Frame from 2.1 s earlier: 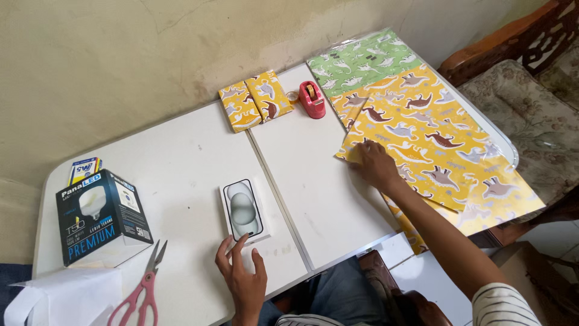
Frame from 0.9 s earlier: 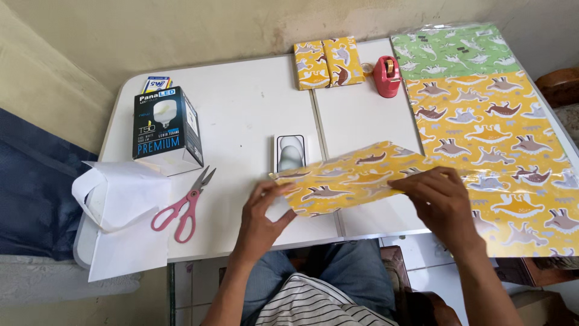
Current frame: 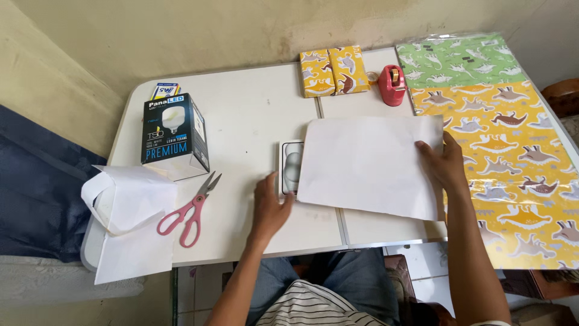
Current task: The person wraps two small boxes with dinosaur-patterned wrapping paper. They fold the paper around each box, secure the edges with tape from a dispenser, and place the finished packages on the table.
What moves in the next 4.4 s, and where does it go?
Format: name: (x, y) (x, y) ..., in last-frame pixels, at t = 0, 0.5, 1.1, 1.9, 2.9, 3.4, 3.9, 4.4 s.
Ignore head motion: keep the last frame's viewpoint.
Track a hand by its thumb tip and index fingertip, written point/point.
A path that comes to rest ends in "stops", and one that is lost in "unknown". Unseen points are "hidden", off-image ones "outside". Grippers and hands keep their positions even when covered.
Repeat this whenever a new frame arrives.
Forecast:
yellow dinosaur wrapping paper sheet: (371, 166) (377, 172) (347, 172) (293, 185) (286, 185) (283, 184) (298, 185) (293, 179)
white phone box: (290, 168) (294, 169) (268, 169) (287, 177) (279, 180) (281, 183) (278, 183) hidden
left hand: (291, 190)/(273, 168) (315, 204)/(280, 165) (296, 190)/(255, 169) (309, 203)/(277, 173) (249, 202)/(220, 188) (249, 205)/(235, 196) (258, 204)/(257, 199) (301, 207)/(300, 200)
right hand: (417, 144)/(426, 137) (427, 153)/(432, 142) (381, 145)/(383, 130) (341, 159)/(345, 137) (293, 201)/(299, 151) (284, 204)/(292, 161) (280, 223)/(286, 173) (292, 218)/(306, 165)

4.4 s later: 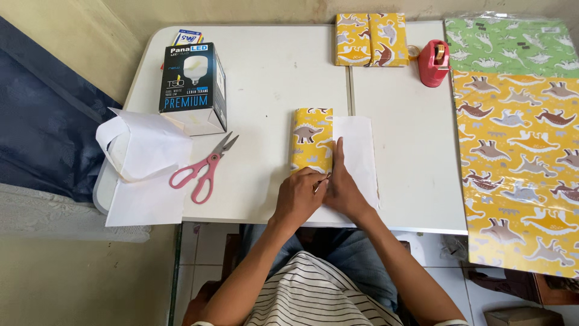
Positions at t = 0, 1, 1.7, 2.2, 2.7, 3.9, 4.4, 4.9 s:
yellow dinosaur wrapping paper sheet: (324, 152) (323, 154) (314, 149) (312, 146) (313, 145) (300, 143) (309, 144) (301, 140)
left hand: (328, 182)/(327, 175) (319, 179)/(318, 153) (312, 154)/(309, 130) (307, 145)/(307, 120) (308, 133)/(290, 112) (276, 140)/(278, 129) (285, 131)/(283, 122) (286, 125)/(288, 124)
right hand: (315, 192)/(340, 141) (336, 190)/(331, 144) (318, 153)/(322, 131) (320, 158)/(316, 137) (324, 156)/(324, 132) (295, 161)/(293, 134) (296, 169)/(293, 139) (297, 164)/(310, 114)

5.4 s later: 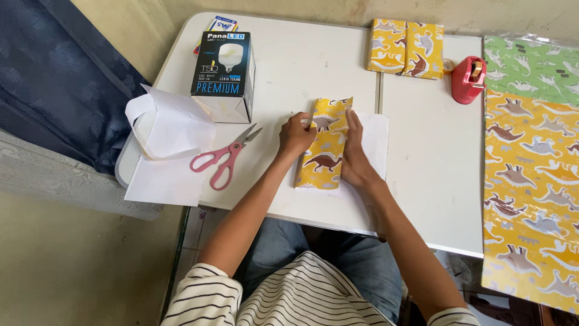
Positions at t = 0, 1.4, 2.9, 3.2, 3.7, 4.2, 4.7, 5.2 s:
yellow dinosaur wrapping paper sheet: (328, 147) (337, 146) (340, 149) (338, 150) (343, 147) (335, 144) (335, 143) (332, 138)
left hand: (315, 130)/(309, 119) (322, 136)/(310, 119) (328, 158)/(337, 135) (334, 166)/(343, 141) (330, 165)/(340, 146) (327, 163)/(335, 151) (329, 167)/(335, 159) (330, 163)/(326, 137)
right hand: (326, 158)/(349, 113) (323, 138)/(314, 115) (381, 137)/(390, 117) (377, 164)/(390, 157) (381, 155)/(383, 150) (346, 147)/(343, 140) (348, 144)/(346, 135) (334, 149)/(334, 137)

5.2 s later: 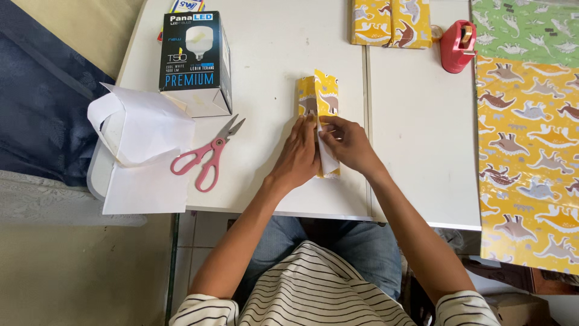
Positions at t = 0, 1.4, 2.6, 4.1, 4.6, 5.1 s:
left hand: (320, 150)/(313, 123) (313, 150)/(311, 125) (315, 152)/(309, 129) (303, 98)/(297, 95) stops
right hand: (323, 135)/(322, 122) (318, 138)/(315, 112) (319, 120)/(314, 93) stops

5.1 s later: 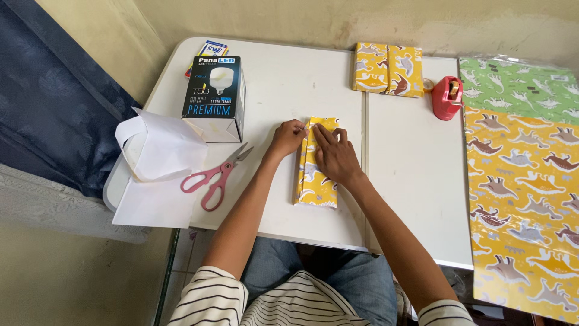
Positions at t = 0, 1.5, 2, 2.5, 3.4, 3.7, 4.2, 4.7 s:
right hand: (319, 149)/(316, 127) (318, 149)/(315, 127) (337, 137)/(339, 134) (337, 136)/(338, 131) (337, 128)/(337, 138) (335, 129)/(335, 132) (331, 131)/(334, 140) (333, 132)/(337, 132)

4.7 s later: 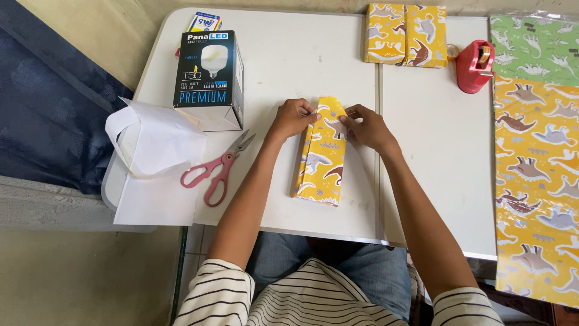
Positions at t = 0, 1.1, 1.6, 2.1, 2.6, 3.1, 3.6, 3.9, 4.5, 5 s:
left hand: (319, 117)/(311, 113) (321, 117)/(320, 112) (316, 118)/(325, 115) (314, 125)/(326, 115) (314, 124)/(323, 113) (318, 131)/(324, 117) (318, 147)/(324, 130) (322, 148)/(325, 133) (322, 140)/(325, 134) (318, 149)/(323, 132)
right hand: (341, 118)/(346, 116) (342, 120)/(340, 114) (346, 127)/(333, 115) (340, 132)/(330, 117) (337, 142)/(334, 123) (335, 142)/(332, 129) (335, 143)/(330, 131) stops

